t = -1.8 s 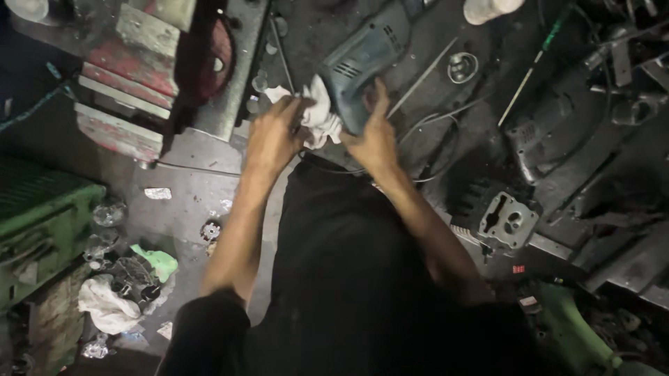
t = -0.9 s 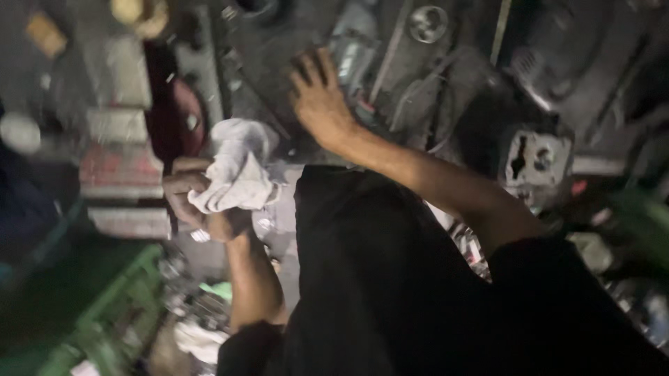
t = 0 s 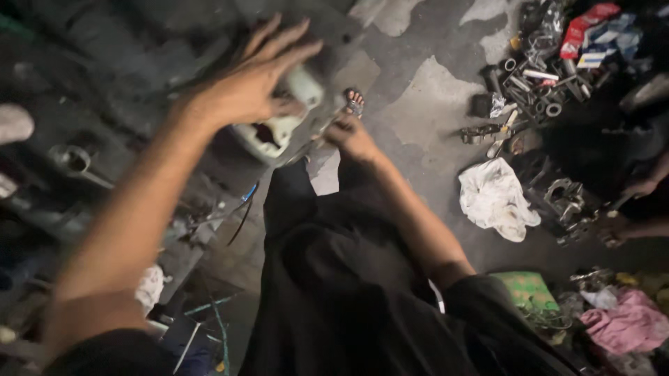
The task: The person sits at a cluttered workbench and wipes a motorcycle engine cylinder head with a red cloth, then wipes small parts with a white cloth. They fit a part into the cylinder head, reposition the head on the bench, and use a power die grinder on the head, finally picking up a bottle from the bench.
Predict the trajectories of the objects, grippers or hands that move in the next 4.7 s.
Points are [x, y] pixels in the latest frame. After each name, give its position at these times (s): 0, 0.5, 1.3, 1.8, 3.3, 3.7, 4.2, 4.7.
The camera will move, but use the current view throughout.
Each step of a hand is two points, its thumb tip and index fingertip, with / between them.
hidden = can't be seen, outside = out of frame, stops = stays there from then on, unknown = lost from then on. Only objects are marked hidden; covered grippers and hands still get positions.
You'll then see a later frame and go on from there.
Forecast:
finned engine cylinder head: [278, 117] [271, 126] [263, 138] [263, 141] [274, 138] [276, 133] [280, 105] [252, 135]
left hand: [298, 119]/[315, 50] [265, 135]/[297, 82] [267, 138]/[283, 90] [266, 144]/[288, 87] [266, 138]/[291, 83] [275, 139]/[299, 82] [278, 101]/[264, 66] [199, 221]/[186, 210]
right hand: [315, 123]/[307, 121] [299, 136]/[295, 135] [294, 173]/[303, 172] [301, 166]/[301, 160] [306, 156]/[295, 148] [311, 148]/[295, 131] [357, 135]/[356, 131] [170, 137]/[165, 127]

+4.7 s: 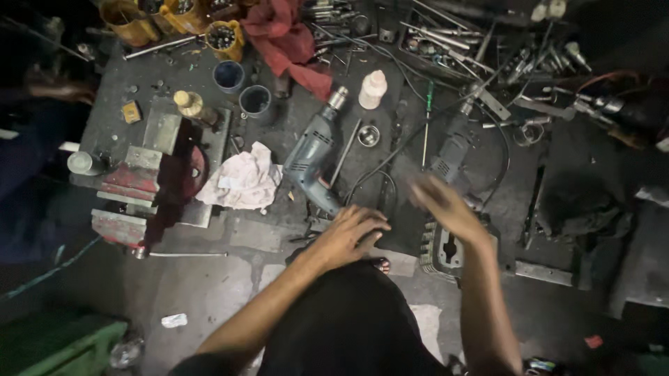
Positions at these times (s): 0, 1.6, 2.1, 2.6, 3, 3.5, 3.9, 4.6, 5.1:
small blue packet: hidden hidden hidden hidden hidden hidden hidden [244, 217] [280, 223]
left hand: [379, 238]/[386, 227] [105, 172]/[44, 158] unknown
right hand: [418, 197]/[413, 188] [337, 161]/[336, 147] [325, 179]/[322, 166] [322, 186]/[317, 178] [316, 193]/[310, 186] [311, 198]/[306, 194] [313, 208]/[306, 203] [343, 247]/[335, 244] [410, 281]/[410, 276]

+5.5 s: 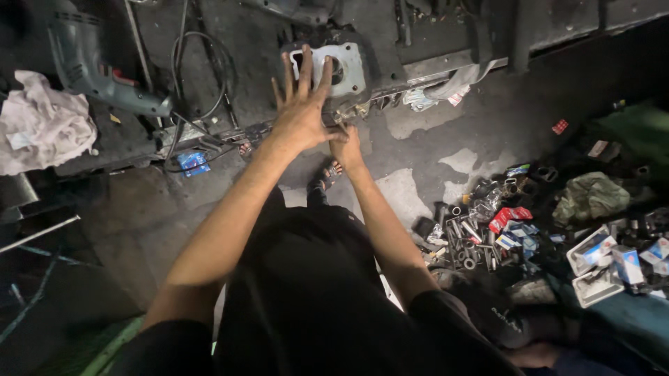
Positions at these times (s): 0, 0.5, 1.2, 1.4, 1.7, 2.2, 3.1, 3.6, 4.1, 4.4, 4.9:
teal corded drill with red trigger: [89, 63] [89, 63] [89, 63] [89, 63] [89, 63] [89, 63] [89, 63] [89, 63] [95, 39] [77, 58] [215, 141]
left hand: [343, 146]/[330, 60] [341, 151]/[334, 68] [333, 136]/[317, 95] [301, 133]/[286, 113] [299, 170]/[293, 156] [331, 141]/[331, 142] [342, 138]/[341, 139] [328, 177]/[328, 160] [133, 41]/[39, 3] [126, 75]/[21, 26] [240, 178]/[164, 88]
right hand: [326, 124]/[320, 118] [316, 128]/[328, 113] [324, 128]/[324, 114] [334, 128]/[340, 120] [336, 136]/[344, 126] [344, 128]/[342, 125] [330, 128]/[329, 121] [339, 113]/[340, 106] [333, 157]/[326, 150] [287, 170]/[280, 161] [239, 224]/[243, 199]

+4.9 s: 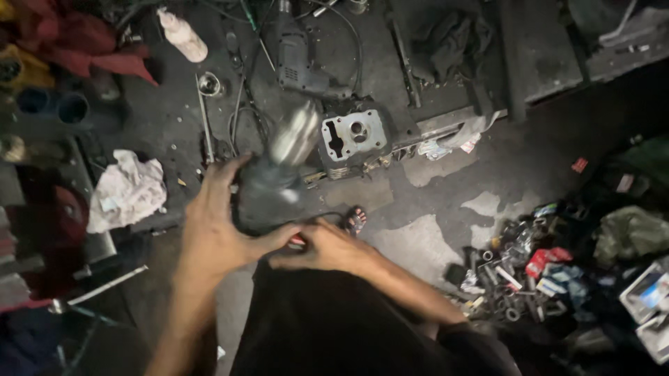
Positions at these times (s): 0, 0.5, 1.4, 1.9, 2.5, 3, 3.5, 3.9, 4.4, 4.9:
teal corded drill with red trigger: [270, 193] [206, 218] [387, 247] [398, 234] [372, 219] [371, 213] [368, 214] [368, 211] stops
left hand: [292, 221]/[242, 155] [150, 213]/[200, 152] [406, 230]/[402, 224] [418, 215]/[411, 203] [392, 196]/[380, 180] [390, 193]/[382, 177] [390, 187]/[380, 178] [389, 182]/[379, 174] [391, 173]/[385, 174] [392, 159]/[386, 172]
right hand: [285, 266]/[287, 243] [269, 287]/[261, 251] [384, 274]/[384, 255] [395, 254]/[390, 241] [368, 235]/[369, 226] [359, 227]/[367, 215] [366, 224]/[365, 221] [370, 220]/[370, 218] stops

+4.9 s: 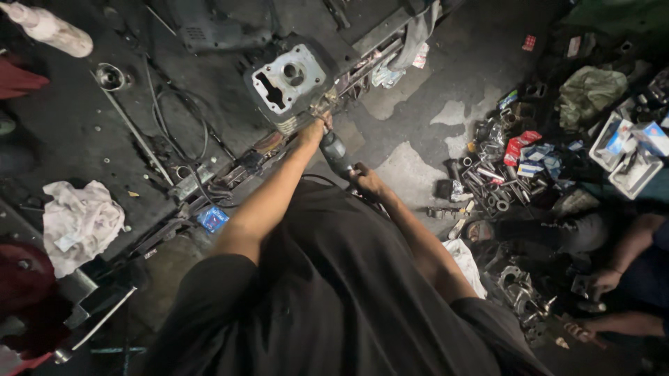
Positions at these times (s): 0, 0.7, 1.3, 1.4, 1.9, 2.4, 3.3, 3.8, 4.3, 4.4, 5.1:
teal corded drill with red trigger: [334, 151] [338, 152] [341, 156] [340, 154] [348, 166] [350, 172] [348, 167] [346, 160] stops
left hand: [339, 93]/[337, 108] [335, 113]/[328, 102] [345, 138]/[334, 120] [345, 140]/[335, 124] [345, 149]/[342, 147] [347, 153]/[340, 133] [347, 151]/[342, 140] [345, 143]/[333, 131] stops
right hand: [340, 164]/[341, 162] [343, 165]/[345, 161] [344, 166]/[348, 165] [346, 167]/[350, 165] [352, 176]/[355, 169] [353, 184]/[361, 175] [354, 180]/[357, 173] [351, 170]/[355, 164] stops

